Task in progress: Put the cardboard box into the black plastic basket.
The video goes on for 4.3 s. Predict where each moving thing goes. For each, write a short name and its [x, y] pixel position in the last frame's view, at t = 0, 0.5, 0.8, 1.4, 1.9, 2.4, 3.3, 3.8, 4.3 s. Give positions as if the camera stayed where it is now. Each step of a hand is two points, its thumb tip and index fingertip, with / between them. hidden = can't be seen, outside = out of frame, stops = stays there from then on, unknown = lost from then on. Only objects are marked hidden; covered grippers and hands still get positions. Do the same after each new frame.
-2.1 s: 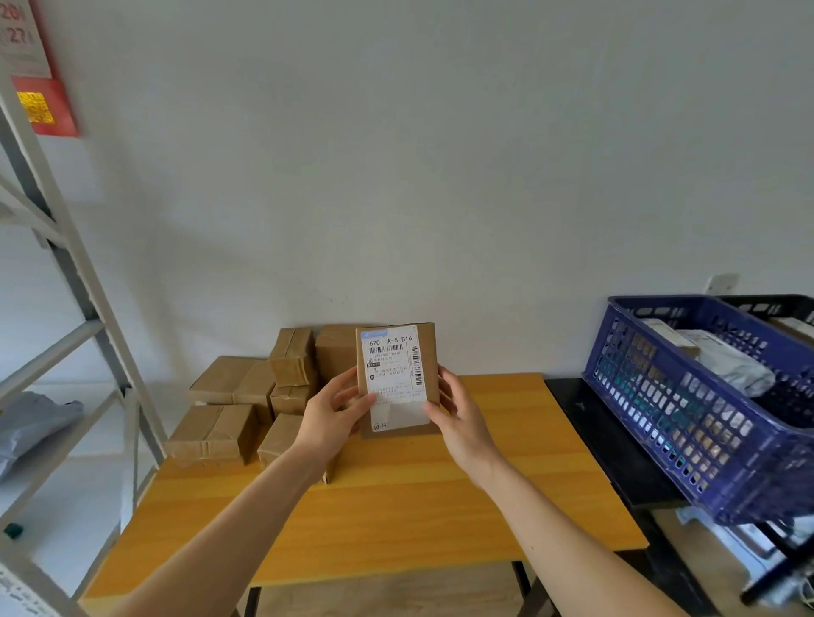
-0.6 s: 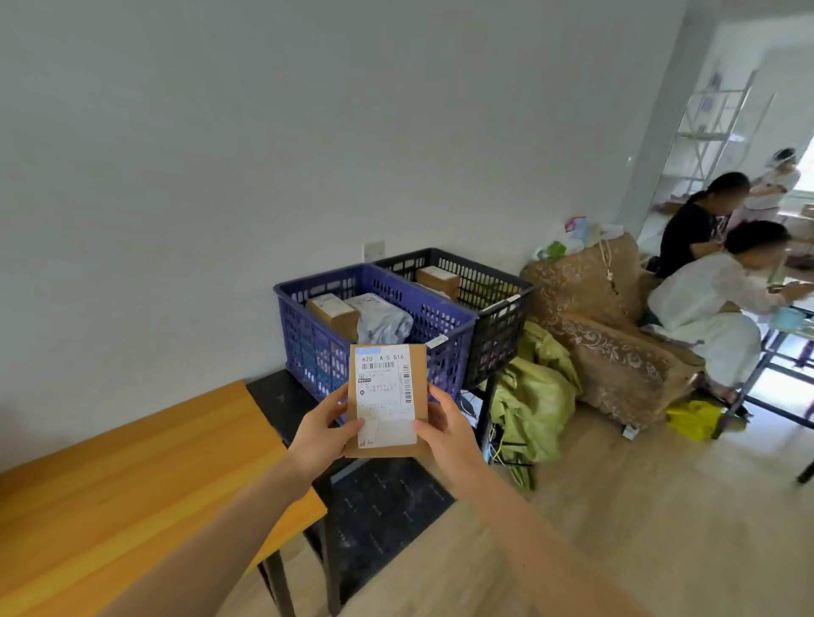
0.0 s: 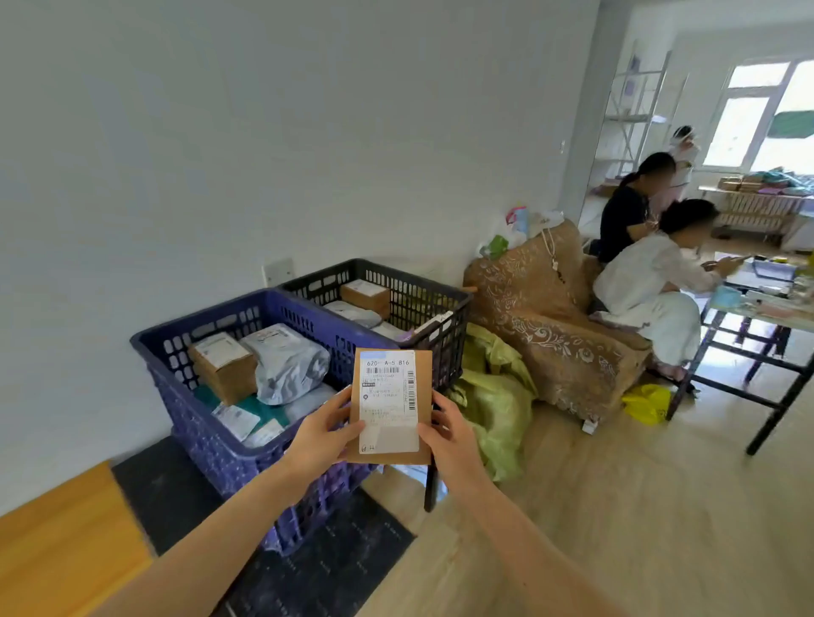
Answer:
cardboard box with blue-marked white label: [390, 405] [429, 320] [436, 292] [420, 275] [408, 295] [406, 309] stops
left hand: [361, 420]/[356, 384] [410, 332]/[400, 308] [421, 301]/[408, 284] [413, 283]/[399, 270] [402, 302]/[394, 296] [406, 317]/[395, 313] [405, 322]/[389, 323] [415, 323]/[388, 311] [409, 318]/[391, 311]
right hand: [418, 425]/[425, 393] [455, 322]/[454, 306] [462, 292]/[456, 280] [439, 271]/[432, 265] [417, 288]/[413, 286] [413, 307]/[412, 303] [409, 316]/[403, 298] [416, 323]/[402, 306] [410, 313]/[398, 300]

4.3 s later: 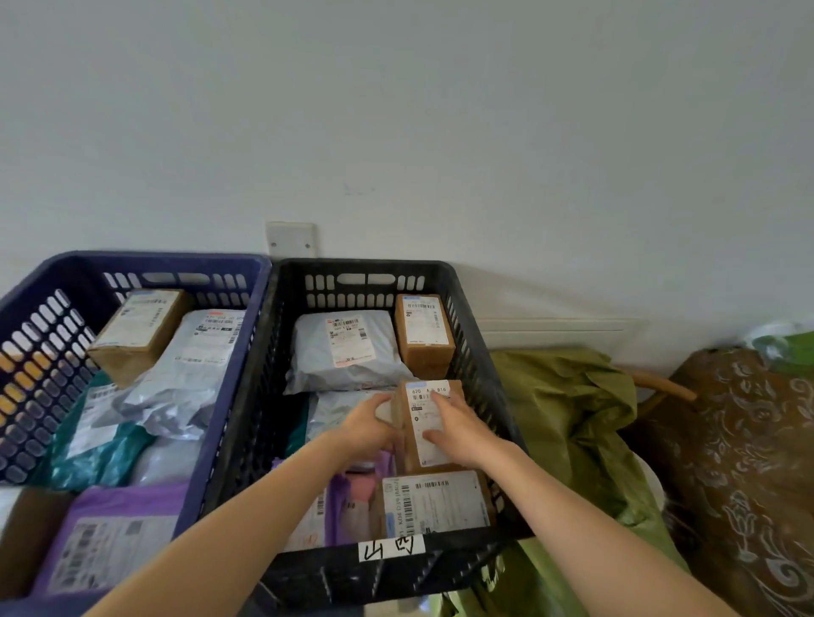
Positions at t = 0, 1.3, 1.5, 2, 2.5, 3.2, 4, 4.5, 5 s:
left hand: [402, 440]/[397, 398] outside outside outside outside outside outside outside outside
right hand: [422, 427]/[432, 382] outside outside outside outside outside outside outside outside

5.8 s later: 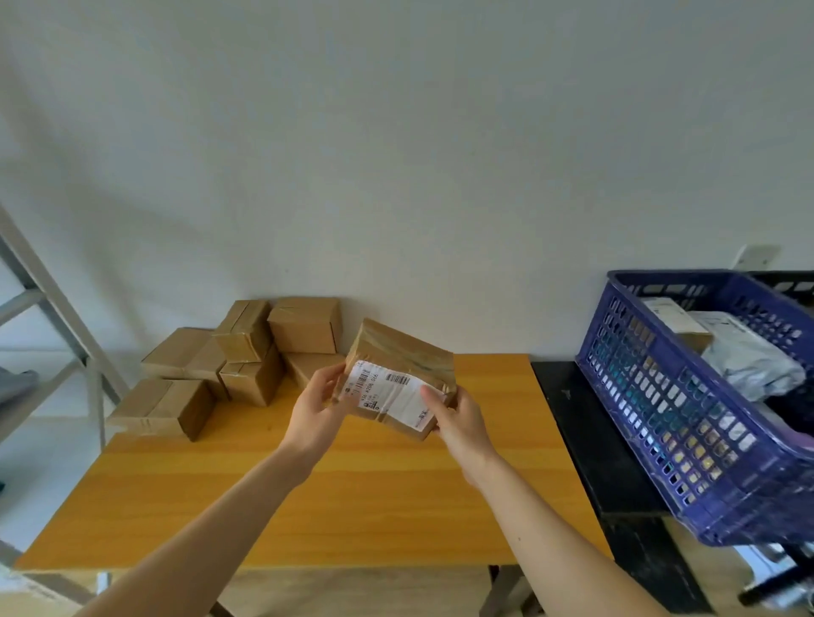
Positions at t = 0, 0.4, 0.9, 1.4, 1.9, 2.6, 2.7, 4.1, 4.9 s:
taped cardboard box with red-marked white label: [396, 379] [379, 366] [387, 342] [359, 347] [368, 369] [369, 382] [381, 387] outside outside
left hand: [360, 390]/[350, 362] [356, 366]/[340, 333] [379, 363]/[305, 304] [360, 372]/[350, 353] [345, 392]/[334, 361] [338, 408]/[333, 368] [348, 411]/[344, 370] outside outside
right hand: [419, 386]/[426, 380] [400, 385]/[422, 365] [406, 384]/[431, 358] [387, 381]/[393, 358] [382, 405]/[396, 359] [379, 420]/[400, 368] [388, 423]/[412, 372] outside outside

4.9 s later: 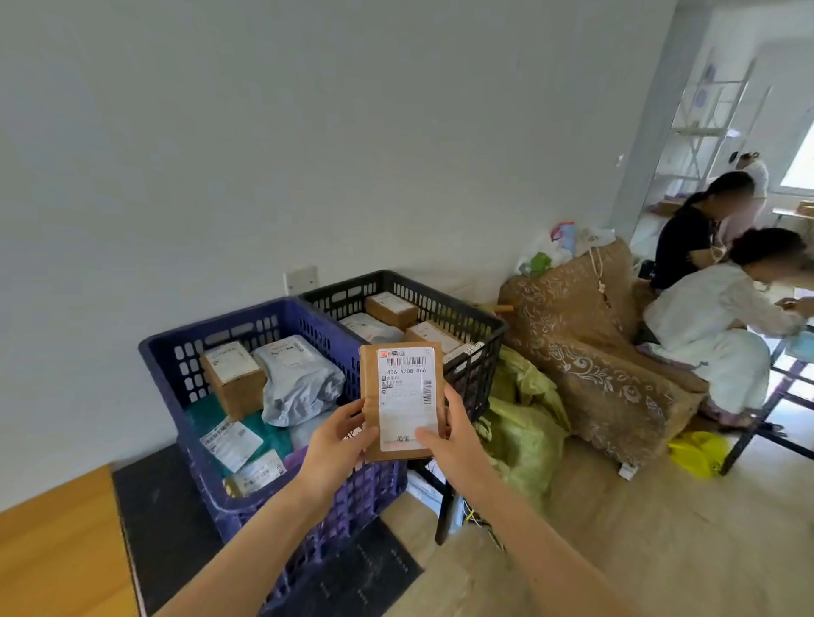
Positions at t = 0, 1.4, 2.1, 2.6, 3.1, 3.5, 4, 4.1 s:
taped cardboard box with red-marked white label: [403, 399] [419, 312] [408, 343] [410, 359] [418, 374] [416, 378] stops
left hand: [375, 428]/[369, 401] [409, 328]/[406, 321] [404, 350]/[392, 344] [415, 361]/[381, 349] [427, 372]/[393, 360] [432, 385]/[393, 355] stops
right hand: [421, 434]/[434, 382] [438, 321]/[431, 303] [417, 343]/[410, 329] [412, 344]/[398, 330] [426, 360]/[406, 356] [434, 369]/[401, 358] stops

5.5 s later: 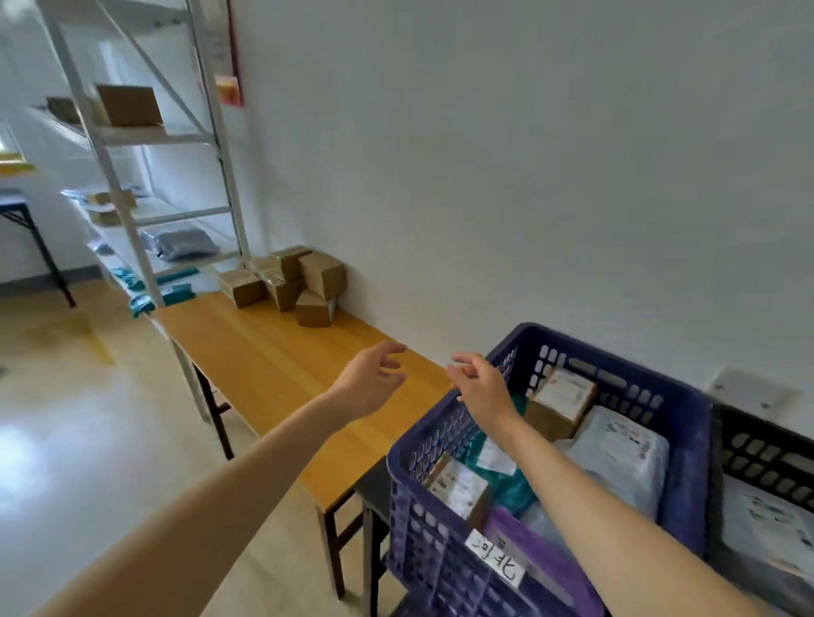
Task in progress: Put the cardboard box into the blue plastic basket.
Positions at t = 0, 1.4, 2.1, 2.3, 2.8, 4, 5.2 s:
tall cardboard box with blue-marked white label: [323, 274] [323, 274] [323, 274] [322, 274] [326, 277] [295, 271] [248, 239]
left hand: [403, 371]/[405, 344] [263, 274]/[271, 267] [294, 278]/[299, 272] [297, 281]/[301, 272] [295, 282]/[307, 275] [255, 281]/[271, 249] [223, 230]/[240, 225]
right hand: [446, 362]/[449, 357] [306, 283]/[312, 285] [314, 282]/[328, 284] [314, 283]/[335, 282] [317, 285]/[338, 281] [298, 270]/[311, 279] [231, 242]/[250, 242]

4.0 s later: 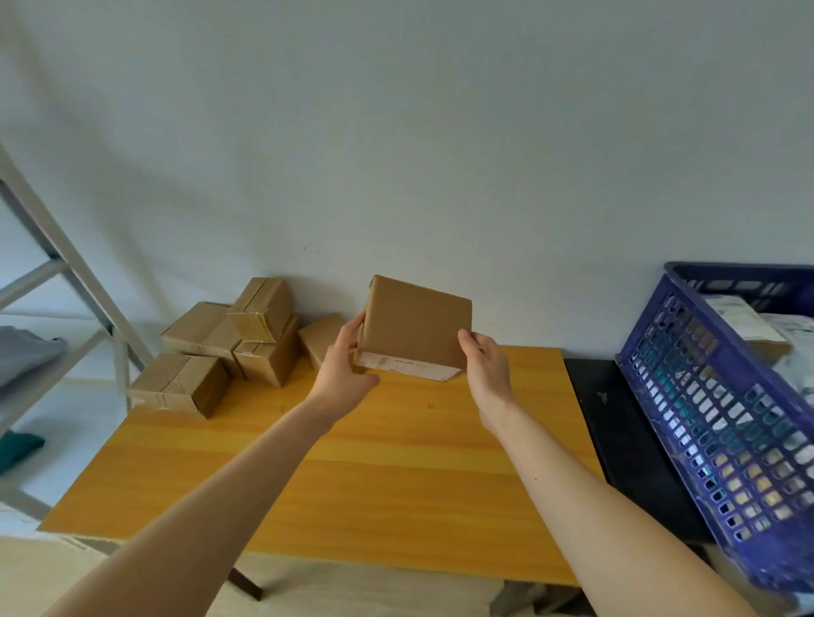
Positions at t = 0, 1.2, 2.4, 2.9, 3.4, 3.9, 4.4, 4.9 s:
tall cardboard box with blue-marked white label: [415, 328] [341, 317] [387, 380] [529, 454] outside outside outside outside
left hand: [376, 378]/[364, 313] [335, 326]/[307, 298] [354, 394]/[352, 349] [500, 471]/[496, 407] outside outside outside outside
right hand: [465, 328]/[465, 330] [359, 341]/[384, 322] [390, 399]/[419, 355] [544, 487]/[579, 444] outside outside outside outside

